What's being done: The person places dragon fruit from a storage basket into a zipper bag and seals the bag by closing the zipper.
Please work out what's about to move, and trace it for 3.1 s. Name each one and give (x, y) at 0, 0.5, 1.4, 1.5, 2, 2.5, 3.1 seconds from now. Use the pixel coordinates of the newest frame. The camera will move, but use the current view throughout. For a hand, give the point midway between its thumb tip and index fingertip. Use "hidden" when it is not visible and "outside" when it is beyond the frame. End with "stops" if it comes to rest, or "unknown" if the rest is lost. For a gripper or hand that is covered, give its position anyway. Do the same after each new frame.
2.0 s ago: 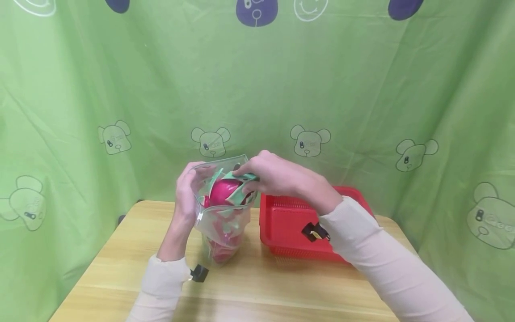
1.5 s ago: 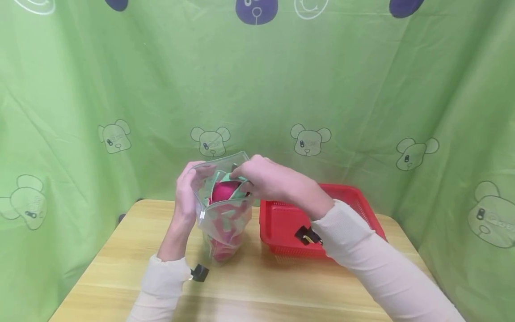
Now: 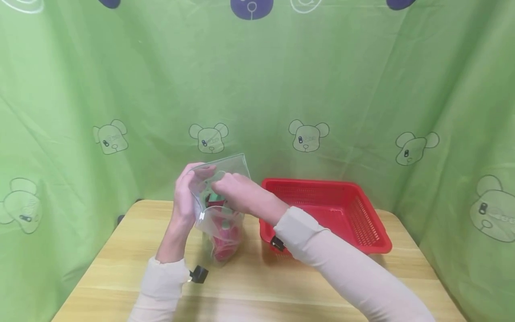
right hand: (235, 197) (230, 199) (238, 206) (239, 208) (243, 200) (240, 168) (243, 155)

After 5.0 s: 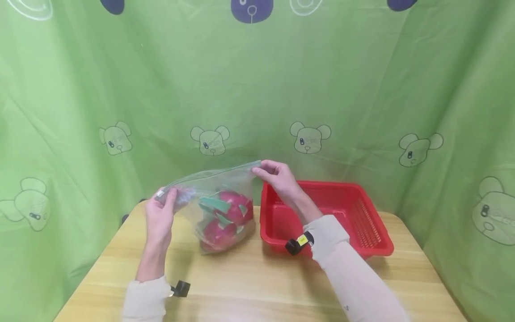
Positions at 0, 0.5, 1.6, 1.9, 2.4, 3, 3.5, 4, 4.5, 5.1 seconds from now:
clear zipper bag: (218, 206) (222, 210) (219, 244) (219, 247) (214, 253) (220, 241) (223, 233) (229, 227) stops
pink dragon fruit: (234, 208) (237, 214) (234, 255) (235, 257) (232, 251) (240, 240) (242, 229) (245, 218) stops
pink dragon fruit: (218, 234) (218, 233) (207, 253) (205, 256) (198, 263) hidden hidden hidden hidden hidden
left hand: (193, 188) (195, 187) (209, 224) (212, 236) (210, 249) (212, 244) (215, 239) (224, 229) (218, 232) (200, 251)
right hand: (265, 170) (269, 183) (251, 235) (253, 244) (237, 257) (243, 261) (247, 257) (253, 251) (260, 242) (267, 256)

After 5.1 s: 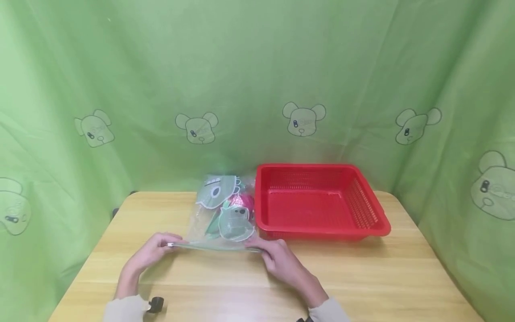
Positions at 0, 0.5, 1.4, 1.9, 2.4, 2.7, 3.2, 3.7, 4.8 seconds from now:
clear zipper bag: (224, 215) (222, 222) stops
right hand: (265, 246) (267, 251) (274, 257) (257, 256) (221, 281) (214, 273) (204, 267) (198, 263) (195, 263)

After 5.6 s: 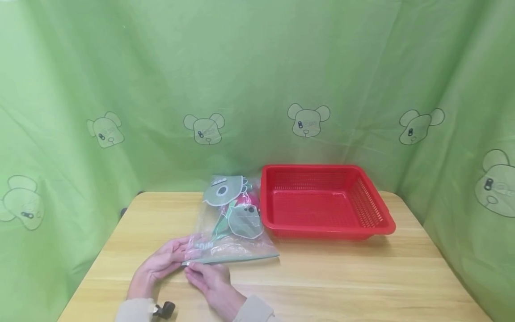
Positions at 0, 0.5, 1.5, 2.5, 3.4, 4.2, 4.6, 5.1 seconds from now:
right hand: (206, 259) (210, 259) (217, 260) (225, 263) (230, 264) (237, 265) (241, 265) (245, 265)

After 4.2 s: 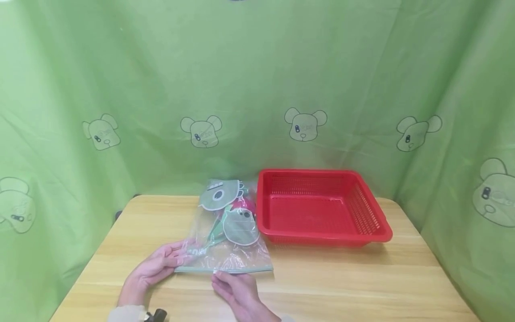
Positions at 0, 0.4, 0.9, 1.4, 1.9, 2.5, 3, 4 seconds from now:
right hand: (232, 271) (235, 271) (240, 271) (246, 270) (252, 270) (260, 271) (266, 270) (279, 275)

